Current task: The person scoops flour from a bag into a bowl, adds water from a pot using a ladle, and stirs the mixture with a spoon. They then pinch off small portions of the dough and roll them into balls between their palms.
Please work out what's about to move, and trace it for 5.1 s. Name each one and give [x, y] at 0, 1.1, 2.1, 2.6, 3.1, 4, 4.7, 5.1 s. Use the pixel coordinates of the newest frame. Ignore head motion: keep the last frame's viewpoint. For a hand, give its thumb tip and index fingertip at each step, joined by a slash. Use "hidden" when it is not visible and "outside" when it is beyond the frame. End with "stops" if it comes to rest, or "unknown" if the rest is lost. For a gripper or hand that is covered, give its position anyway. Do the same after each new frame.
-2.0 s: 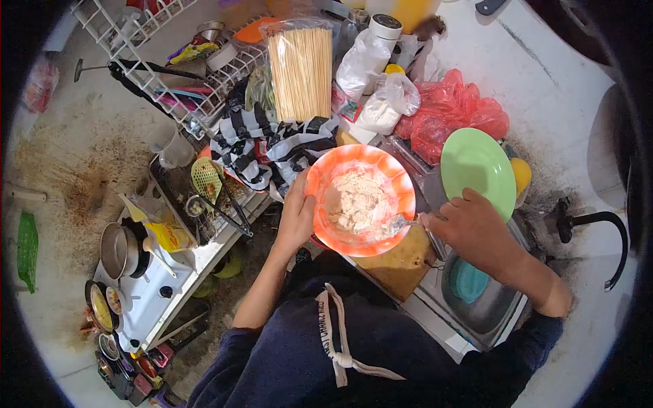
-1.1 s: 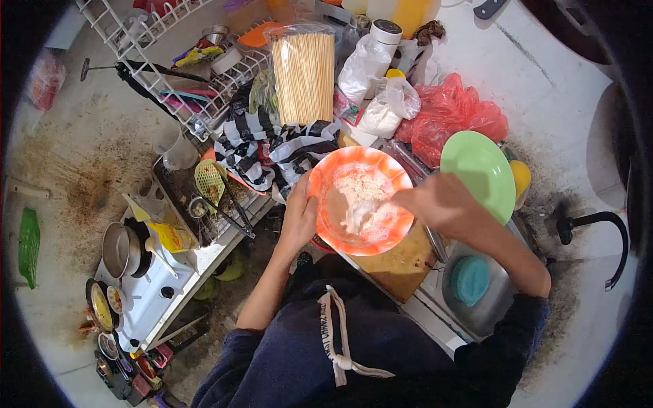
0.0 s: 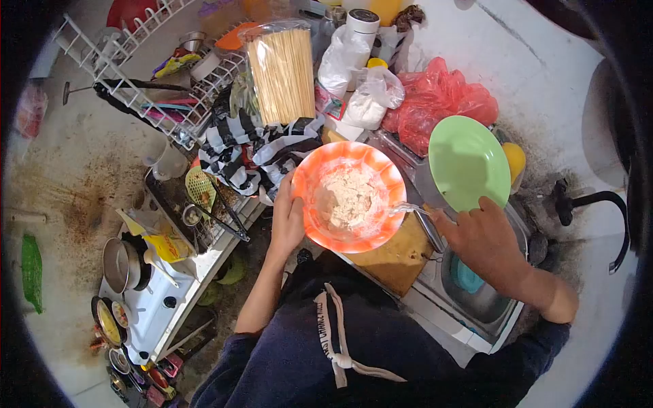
metal spoon: [410, 208] [392, 84] [411, 96] [418, 97] [406, 153] [368, 182] [355, 213] [362, 183]
right hand: [459, 233]/[449, 220] [405, 89]/[406, 84] [417, 93]/[438, 101] [434, 96]/[451, 107] [439, 155]/[441, 162] [394, 194]/[392, 188] [378, 213]/[380, 213] [390, 199]/[386, 192]

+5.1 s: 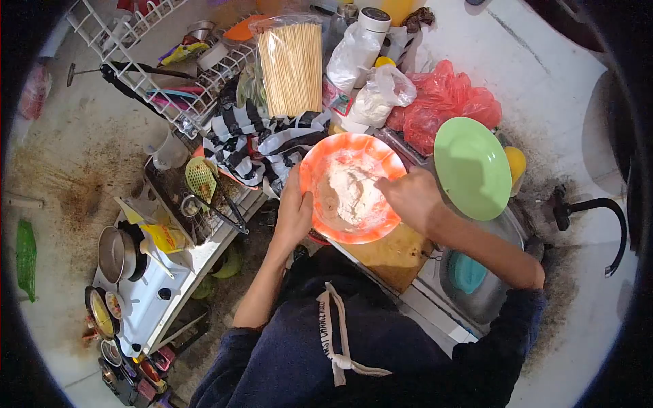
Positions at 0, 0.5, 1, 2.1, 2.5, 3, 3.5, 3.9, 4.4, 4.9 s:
metal spoon: [368, 177] [361, 203] [376, 215] [378, 168] [373, 196] [367, 208] [384, 199] [361, 181] [367, 207] [393, 203]
right hand: [395, 194]/[392, 187] [402, 213]/[395, 204] [399, 229]/[396, 219] [398, 174]/[398, 171] [400, 197]/[394, 192] [389, 215]/[392, 213] [397, 221]/[396, 218] [385, 190]/[381, 187] [399, 226]/[392, 219] [419, 225]/[420, 223]

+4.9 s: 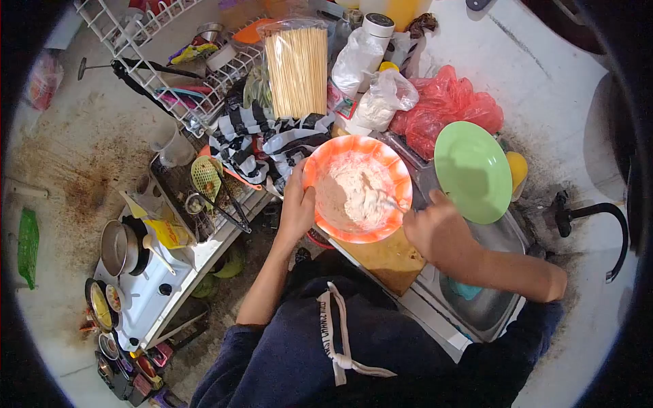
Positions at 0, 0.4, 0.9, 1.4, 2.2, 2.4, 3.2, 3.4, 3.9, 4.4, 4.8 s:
metal spoon: [392, 203] [380, 171] [362, 202] [382, 220] [361, 207] [353, 183] [359, 194] [384, 159] [385, 173] [378, 187] [394, 184]
right hand: [417, 225]/[418, 224] [400, 184]/[396, 182] [385, 216]/[384, 211] [403, 229]/[403, 223] [392, 225]/[392, 223] [382, 193]/[383, 193] [390, 212]/[385, 204] [406, 172]/[403, 165] [409, 190]/[408, 188] [423, 210]/[419, 205] [423, 204]/[423, 197]

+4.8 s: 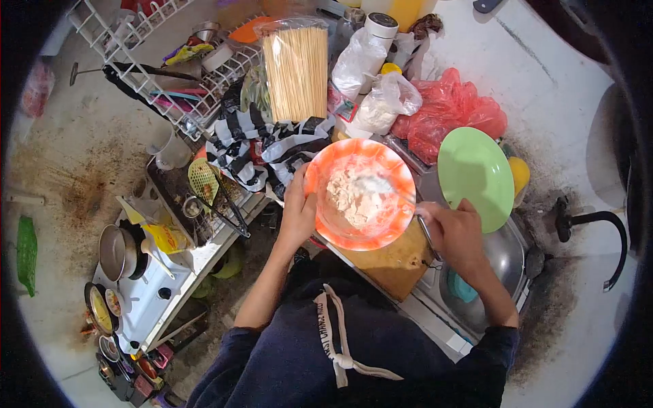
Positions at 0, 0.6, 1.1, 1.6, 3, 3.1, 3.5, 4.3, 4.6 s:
metal spoon: [398, 198] [396, 213] [396, 189] [385, 207] [378, 249] [378, 249] [392, 226] [394, 215] [410, 221]
small piece of dough: hidden hidden hidden hidden [285, 292] [286, 289] [278, 263] [309, 251] [314, 243]
left hand: [311, 194]/[311, 165] [313, 194]/[311, 165] [314, 194]/[314, 165] [313, 194]/[313, 165] [261, 256]/[300, 218] [269, 251]/[294, 219] [263, 228]/[277, 203] [304, 218]/[323, 191] [324, 213]/[335, 182]
right hand: [426, 216]/[426, 208] [420, 232]/[420, 231] [412, 200]/[411, 198] [416, 218]/[417, 217] [306, 301]/[297, 289] [307, 304]/[299, 291] [406, 219]/[418, 212] [398, 226]/[404, 219] [420, 242]/[422, 228]

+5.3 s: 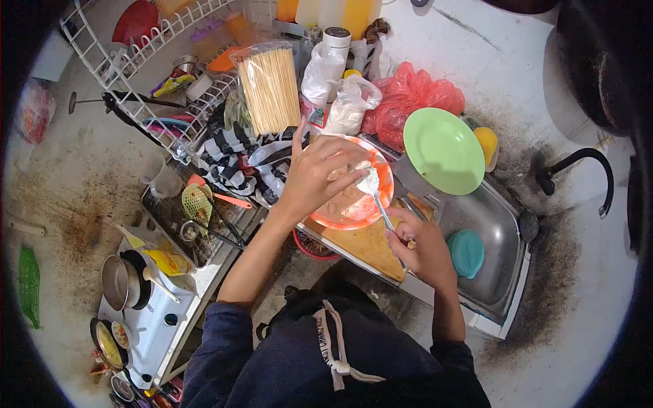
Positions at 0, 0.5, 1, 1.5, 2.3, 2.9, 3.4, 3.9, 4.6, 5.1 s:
metal spoon: [381, 207] [378, 209] [383, 203] [396, 195] [417, 165] [417, 174] [381, 187] [383, 195] [386, 207] [386, 207]
small piece of dough: hidden hidden hidden hidden hidden hidden [337, 186] [338, 181] [338, 172] [341, 173]
left hand: [361, 175]/[363, 157] [359, 175]/[363, 161] [350, 171]/[356, 145] [338, 171]/[348, 148] [361, 196]/[359, 191] [352, 208]/[352, 196] [332, 194]/[333, 185] [335, 185]/[335, 171] [319, 174]/[318, 156] [330, 169]/[330, 152]
right hand: [389, 237]/[389, 216] [389, 238]/[388, 220] [392, 227]/[390, 209] [408, 222]/[405, 202] [426, 195]/[425, 179] [426, 198]/[426, 184] [383, 190]/[388, 174] [354, 186]/[354, 176] [377, 182]/[378, 173] [351, 179]/[349, 165]

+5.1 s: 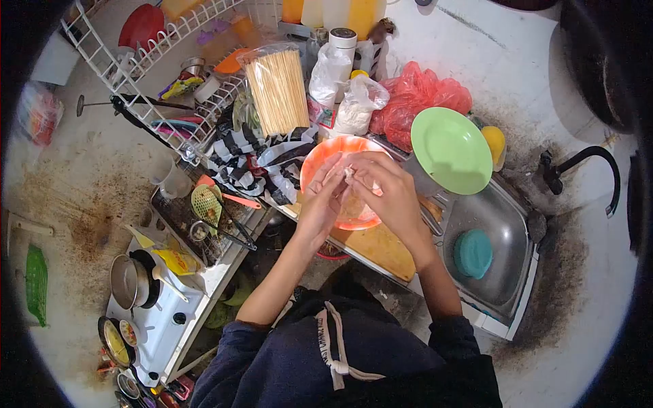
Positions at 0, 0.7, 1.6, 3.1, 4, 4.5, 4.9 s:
small piece of dough: [349, 173] hidden [319, 209] [361, 223] hidden hidden hidden
left hand: [338, 169]/[338, 153] [319, 172]/[347, 149] [287, 175]/[316, 142] [340, 192]/[351, 157] [330, 188]/[348, 148] [312, 165]/[341, 137] [310, 174]/[345, 138]
right hand: [358, 179]/[357, 166] [328, 206]/[327, 172] [333, 217]/[330, 205] [395, 183]/[380, 129] [395, 183]/[382, 133] [344, 215]/[366, 155] [350, 229]/[356, 161]

